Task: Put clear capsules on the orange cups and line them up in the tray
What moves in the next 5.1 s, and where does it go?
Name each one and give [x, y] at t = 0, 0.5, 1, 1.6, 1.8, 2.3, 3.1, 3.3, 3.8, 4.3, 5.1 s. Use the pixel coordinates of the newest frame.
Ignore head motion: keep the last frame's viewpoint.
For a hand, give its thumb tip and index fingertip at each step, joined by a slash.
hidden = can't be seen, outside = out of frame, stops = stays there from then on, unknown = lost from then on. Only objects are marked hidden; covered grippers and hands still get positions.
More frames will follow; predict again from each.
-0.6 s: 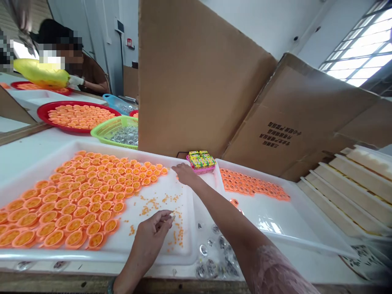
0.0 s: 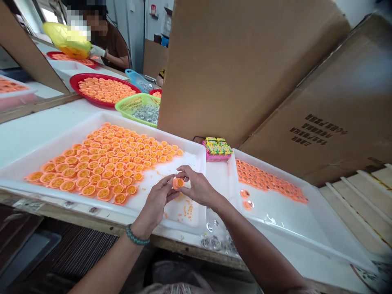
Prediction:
orange cup: [178, 183] [185, 193] [178, 194] [179, 192] [179, 191] [178, 186] [179, 189] [179, 190] stops
left hand: [175, 181]/[177, 176] [185, 189]/[185, 185] [186, 192]/[183, 188] [176, 182]/[181, 183] [177, 183]/[182, 182] [179, 184]/[182, 180] [181, 184]/[181, 181] [183, 188]/[180, 183] [183, 188]/[179, 184] [185, 189]/[181, 185] [181, 184]/[182, 183]
right hand: [181, 188]/[177, 171] [187, 199]/[185, 174] [214, 204]/[211, 204] [207, 205]/[206, 209] [210, 199]/[208, 202] [184, 202]/[177, 190] [186, 205]/[183, 189] [214, 188]/[208, 179] [203, 190]/[200, 190] [207, 193]/[202, 188] [212, 197]/[211, 187]

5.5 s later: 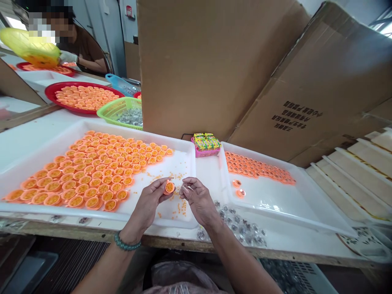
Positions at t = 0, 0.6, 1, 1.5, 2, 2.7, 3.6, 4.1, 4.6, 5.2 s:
orange cup: [169, 188] [168, 187] [168, 187] [169, 187] [172, 193] [169, 192] [185, 194] [219, 188] [244, 183] [244, 183]
clear capsule: [183, 190] [178, 189] [180, 189] [175, 191] [172, 190] [171, 190] [185, 192] [219, 186] [244, 182] [244, 182]
left hand: [169, 183]/[172, 180] [168, 181]/[170, 179] [168, 182]/[169, 179] [168, 182]/[171, 180] [172, 187]/[177, 187] [176, 195]/[175, 184] [186, 201]/[176, 178] [182, 197]/[178, 190] [180, 193]/[176, 190] [177, 188]/[178, 188]
right hand: [184, 190]/[185, 181] [180, 188]/[179, 178] [182, 189]/[184, 183] [175, 192]/[178, 190] [170, 188]/[173, 188] [171, 191]/[177, 189] [190, 192]/[193, 191] unknown

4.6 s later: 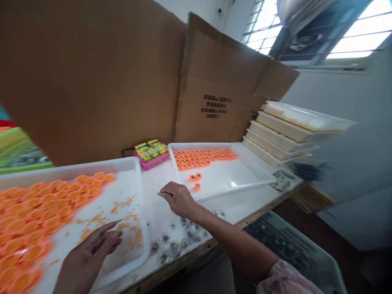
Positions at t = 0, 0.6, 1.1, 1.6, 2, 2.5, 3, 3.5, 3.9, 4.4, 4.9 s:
orange cup: [109, 177] [109, 177] [105, 211] [106, 230] [104, 232] [103, 233] [102, 235] [103, 235] [103, 234] stops
left hand: [117, 229]/[118, 224] [107, 227]/[117, 223] [84, 225]/[91, 216] [103, 226]/[109, 222] [108, 227]/[104, 221] [109, 227]/[105, 225] [109, 226]/[105, 225] [109, 226]/[107, 224] stops
right hand: [163, 192]/[160, 194] [110, 180]/[108, 177] [109, 213]/[102, 209] [145, 220]/[139, 211] [162, 234]/[160, 230] [169, 219]/[163, 215] [167, 218]/[161, 213] [166, 221]/[161, 214] [169, 218]/[166, 217] [169, 211]/[170, 216] [171, 218]/[172, 222]

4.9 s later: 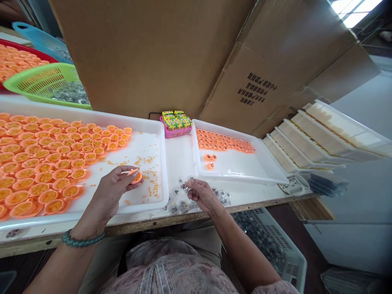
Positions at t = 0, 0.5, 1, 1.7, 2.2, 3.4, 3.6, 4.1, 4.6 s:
clear capsule: [186, 186] [165, 177] [141, 171] [143, 174] [151, 168] [138, 174] [137, 175] hidden hidden
left hand: [142, 172]/[136, 170] [138, 169]/[137, 169] [137, 173]/[140, 169] [136, 170]/[135, 168] [137, 170]/[137, 169] [141, 180]/[142, 166] [142, 180]/[146, 167] [142, 179]/[144, 171] [141, 181]/[139, 174]
right hand: [188, 182]/[187, 186] [170, 174]/[169, 166] [144, 173]/[142, 166] [147, 176]/[147, 169] [154, 167]/[153, 161] [143, 173]/[141, 170] [140, 173]/[138, 171] [141, 175]/[138, 174] [142, 174]/[138, 175]

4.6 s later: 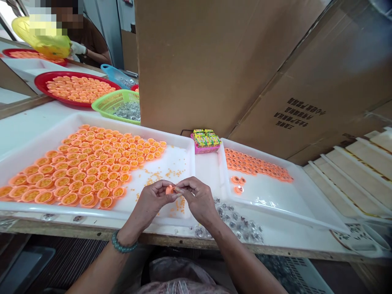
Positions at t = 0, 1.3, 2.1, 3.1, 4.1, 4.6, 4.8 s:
right hand: [179, 189]/[176, 189] [177, 199]/[173, 187] [174, 204]/[172, 187] [180, 200]/[178, 187] [178, 200]/[175, 188] stops

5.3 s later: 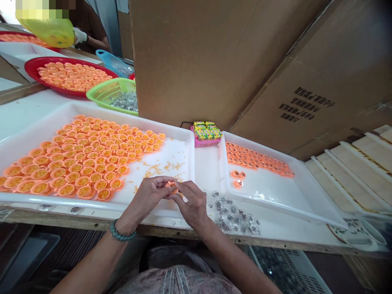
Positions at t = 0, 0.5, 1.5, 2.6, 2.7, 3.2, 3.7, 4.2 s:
orange cup: [172, 188] [173, 185] [253, 176] [249, 176] stops
orange cup: [156, 147] [156, 147] [156, 147] [164, 153] [164, 153] [151, 168] [153, 170] [162, 174]
clear capsule: [173, 186] [174, 184] hidden [249, 175] stops
right hand: [173, 194]/[172, 182] [175, 185]/[174, 182] [263, 166]/[262, 165] [162, 157]/[162, 151] [163, 158]/[164, 150] [152, 170]/[152, 163] [165, 186]/[158, 171] [169, 187]/[161, 179]

